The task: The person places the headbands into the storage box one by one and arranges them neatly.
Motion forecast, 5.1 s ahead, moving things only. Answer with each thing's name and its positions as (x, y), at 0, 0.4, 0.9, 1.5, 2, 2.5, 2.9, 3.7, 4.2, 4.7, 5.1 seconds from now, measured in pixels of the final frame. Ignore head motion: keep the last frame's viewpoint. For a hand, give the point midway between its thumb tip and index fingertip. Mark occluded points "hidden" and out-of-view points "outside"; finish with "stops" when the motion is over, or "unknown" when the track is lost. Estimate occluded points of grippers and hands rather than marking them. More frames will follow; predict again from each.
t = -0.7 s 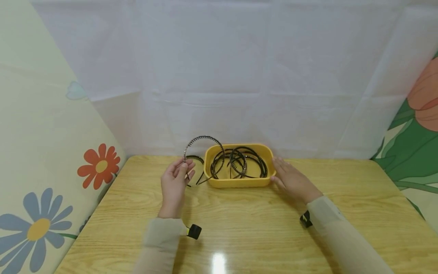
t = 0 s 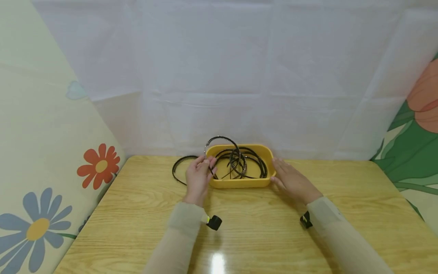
black toothed headband with rhinestones: (222, 155) (229, 156) (231, 159) (230, 161) stops
left hand: (193, 156) (200, 156) (203, 157) (201, 160) (189, 160) (166, 167) (159, 174) (163, 172) (162, 172) (163, 168) (162, 163)

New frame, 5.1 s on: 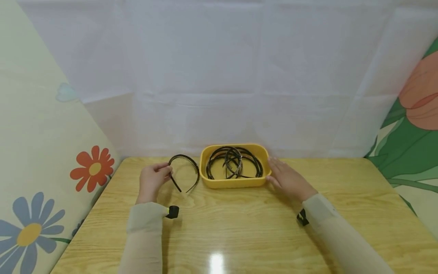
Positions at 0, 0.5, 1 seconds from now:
plain black toothed headband: (184, 171) (178, 161) (184, 153)
left hand: (158, 164) (151, 156) (157, 148)

